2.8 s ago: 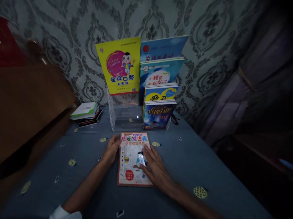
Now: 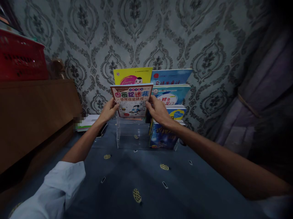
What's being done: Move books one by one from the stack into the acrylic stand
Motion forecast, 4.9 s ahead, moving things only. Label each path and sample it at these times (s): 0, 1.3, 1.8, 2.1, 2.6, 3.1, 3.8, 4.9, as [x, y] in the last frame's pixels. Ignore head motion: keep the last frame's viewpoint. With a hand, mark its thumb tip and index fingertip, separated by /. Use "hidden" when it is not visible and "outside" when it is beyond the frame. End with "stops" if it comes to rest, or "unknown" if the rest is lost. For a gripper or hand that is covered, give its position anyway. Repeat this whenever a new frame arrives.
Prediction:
left hand: [120, 104]/[122, 99] [119, 102]/[120, 106] [119, 103]/[119, 107] [119, 104]/[119, 108] [118, 102]/[119, 107] [119, 102]/[119, 107] [117, 102]/[117, 108] [100, 128]/[95, 122]
right hand: [146, 101]/[142, 97] [143, 122]/[138, 114] [143, 130]/[138, 122] [143, 137]/[138, 130] [143, 144]/[138, 137] [143, 148]/[138, 141] [144, 152]/[140, 145] [145, 163]/[141, 157]

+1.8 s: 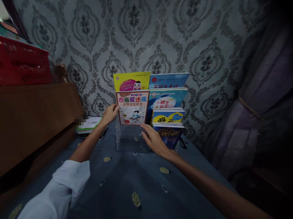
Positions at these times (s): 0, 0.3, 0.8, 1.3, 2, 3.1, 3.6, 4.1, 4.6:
left hand: [118, 106]/[119, 110] [118, 107]/[119, 110] [118, 105]/[119, 110] [118, 105]/[119, 110] [116, 105]/[117, 111] [100, 131]/[96, 125] [97, 133]/[93, 126] [91, 132]/[92, 127] [88, 134]/[92, 133]
right hand: [142, 132]/[137, 125] [142, 139]/[137, 132] [142, 146]/[137, 139] [142, 150]/[138, 143] [143, 155]/[140, 148] [144, 166]/[140, 160] stops

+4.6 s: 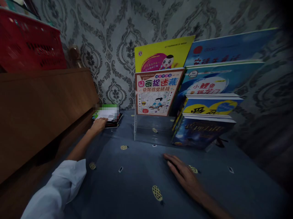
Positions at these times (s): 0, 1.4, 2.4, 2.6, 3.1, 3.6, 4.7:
white Vatti manual booklet: [106, 115] [118, 153] [139, 178] [149, 181] [165, 186] [164, 186] [162, 185]
left hand: [105, 122]/[108, 121] [121, 143]/[121, 136] [140, 162]/[138, 150] [151, 165]/[149, 152] [157, 163]/[160, 155] [158, 164]/[153, 153] [164, 170]/[164, 158]
right hand: [167, 164]/[161, 156] [166, 164]/[159, 156] [165, 167]/[157, 158] [164, 169]/[155, 159] [165, 168]/[157, 157] [166, 168]/[160, 156] [168, 170]/[162, 158]

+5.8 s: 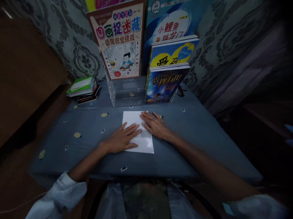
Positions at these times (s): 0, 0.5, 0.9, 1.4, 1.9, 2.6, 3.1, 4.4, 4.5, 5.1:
white Vatti manual booklet: [137, 131] [137, 131] [136, 131] [137, 131] [134, 130] [140, 124] [140, 124] [139, 124] [140, 124] [149, 150]
left hand: [137, 146]/[142, 131] [134, 157]/[144, 146] [147, 132]/[150, 120] [150, 162]/[161, 148] [140, 152]/[146, 136] [127, 117]/[129, 110] [127, 116]/[128, 109] [125, 148]/[131, 139] [126, 148]/[131, 138] [134, 183]/[135, 160]
right hand: [142, 124]/[138, 116] [142, 123]/[138, 116] [147, 113]/[142, 109] [145, 117]/[140, 111] [144, 122]/[140, 114] [136, 117]/[130, 113] [138, 115]/[137, 108] [142, 120]/[141, 111] [141, 129]/[138, 118] [162, 174]/[150, 158]

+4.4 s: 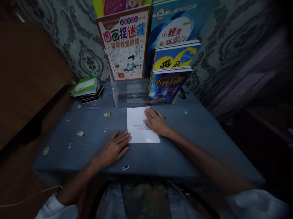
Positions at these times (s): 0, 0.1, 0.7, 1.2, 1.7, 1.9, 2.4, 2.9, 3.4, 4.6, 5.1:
white Vatti manual booklet: [141, 125] [142, 124] [151, 150] [148, 140] [137, 121] [137, 125] stops
left hand: [128, 147]/[134, 138] [128, 147]/[133, 138] [136, 182]/[137, 159] [132, 152]/[138, 149] [119, 119]/[119, 115] [118, 123]/[113, 114] [125, 125]/[124, 118] [135, 123]/[135, 115] [136, 122]/[135, 115] [159, 138]/[165, 130] [148, 136]/[149, 123]
right hand: [144, 120]/[143, 112] [143, 130]/[141, 118] [163, 174]/[152, 157] [162, 145]/[153, 141] [151, 109]/[150, 104] [150, 113]/[148, 106] [144, 122]/[141, 116] [143, 122]/[140, 116] [141, 121]/[138, 114] [152, 114]/[147, 109] [151, 119]/[147, 113]

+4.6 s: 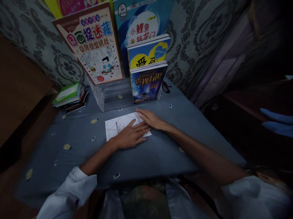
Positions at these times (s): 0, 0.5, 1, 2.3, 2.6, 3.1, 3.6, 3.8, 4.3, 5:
white Vatti manual booklet: [127, 128] [127, 127] [128, 130] [126, 140] [122, 141] [122, 143] [122, 144] [122, 142] [121, 134] [93, 63]
left hand: [146, 139]/[151, 129] [136, 138]/[136, 124] [116, 128]/[113, 119] [106, 132]/[107, 127] [105, 133]/[107, 127] [106, 124]/[107, 124] [103, 132]/[106, 131] [110, 148]/[115, 137] [108, 138]/[111, 129] [74, 74]/[82, 68]
right hand: [138, 114]/[133, 110] [138, 119]/[134, 113] [139, 124]/[136, 119] [121, 127]/[119, 119] [128, 144]/[125, 131] [131, 147]/[126, 134] [133, 145]/[127, 133] [132, 144]/[127, 131] [134, 128]/[130, 119] [115, 69]/[116, 75]

